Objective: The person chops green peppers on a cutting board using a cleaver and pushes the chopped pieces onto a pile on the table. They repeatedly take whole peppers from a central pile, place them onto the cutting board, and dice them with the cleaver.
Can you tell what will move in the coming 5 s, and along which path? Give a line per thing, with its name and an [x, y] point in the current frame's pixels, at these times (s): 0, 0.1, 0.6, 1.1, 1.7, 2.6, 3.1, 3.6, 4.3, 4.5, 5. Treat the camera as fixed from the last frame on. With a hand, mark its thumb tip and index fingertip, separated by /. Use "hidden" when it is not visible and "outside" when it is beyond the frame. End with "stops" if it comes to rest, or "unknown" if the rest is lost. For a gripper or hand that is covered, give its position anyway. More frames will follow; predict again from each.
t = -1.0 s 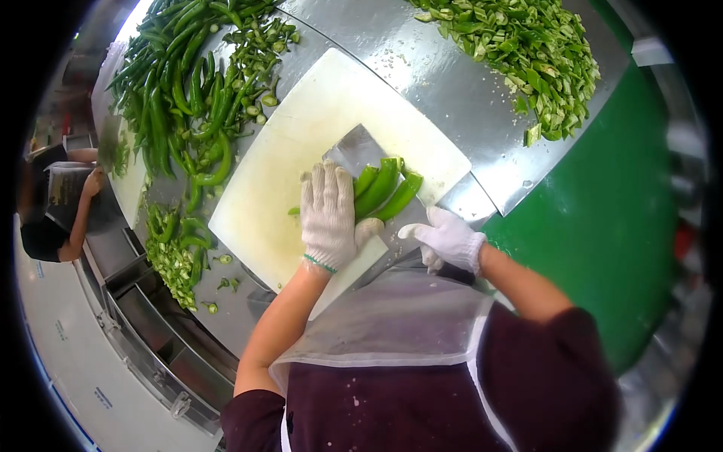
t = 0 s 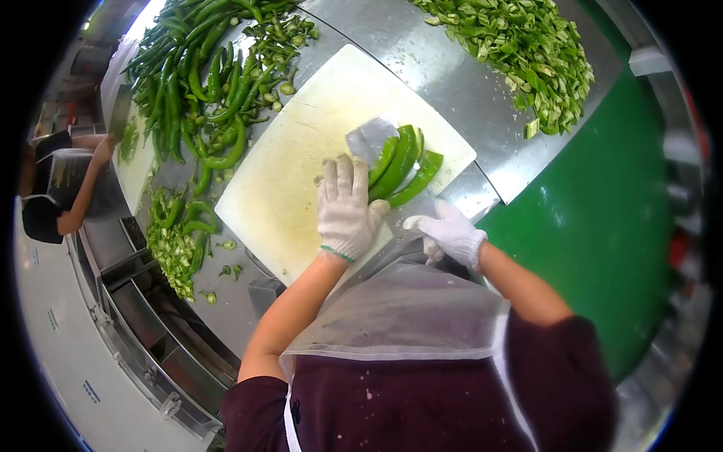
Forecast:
steel cleaver: [386, 172] [377, 169] [368, 158] [387, 137] [359, 162] [339, 172] [353, 193] [329, 183] [327, 174] [336, 216] [324, 197]
bunch of green peppers: [398, 167] [394, 164] [372, 154] [379, 165] [353, 185] [350, 186] [352, 198] [346, 201] [343, 199] stops
left hand: [381, 204]/[357, 160] [382, 206]/[354, 161] [373, 201]/[335, 163] [399, 197]/[348, 156] [361, 210]/[349, 186] [357, 216]/[341, 193] [355, 229]/[340, 209] [352, 237]/[334, 218] [346, 236]/[334, 219] [337, 243]/[327, 228] [339, 241]/[329, 229]
right hand: [408, 223]/[418, 220] [397, 225]/[412, 222] [401, 217]/[412, 213] [462, 164]/[457, 154] [447, 158]/[438, 153] [409, 166]/[407, 160] [441, 198]/[432, 191] [408, 188]/[407, 180] [400, 185]/[399, 176] [419, 217]/[418, 212] [394, 205]/[394, 195]

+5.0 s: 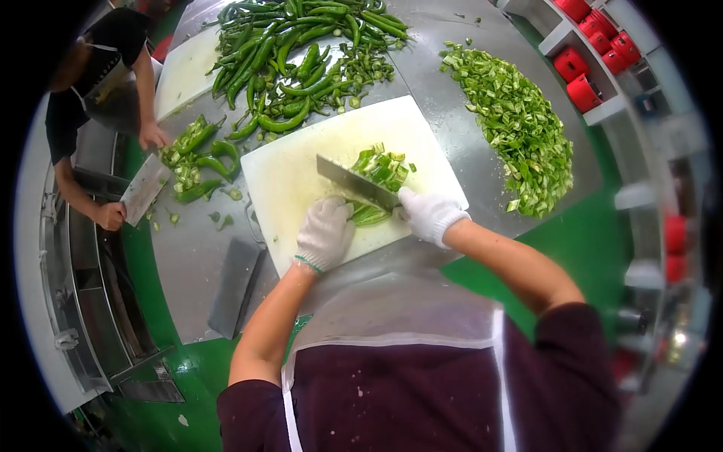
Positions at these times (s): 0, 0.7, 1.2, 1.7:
steel cleaver: [357, 183] [343, 199] [329, 206] [330, 214]
left hand: [350, 223]/[349, 208] [349, 226]/[347, 213] [336, 224]/[332, 218] [333, 227]/[328, 226]
right hand: [408, 209]/[409, 204] [399, 218]/[399, 213] [391, 227]/[388, 221] [391, 235]/[387, 228]

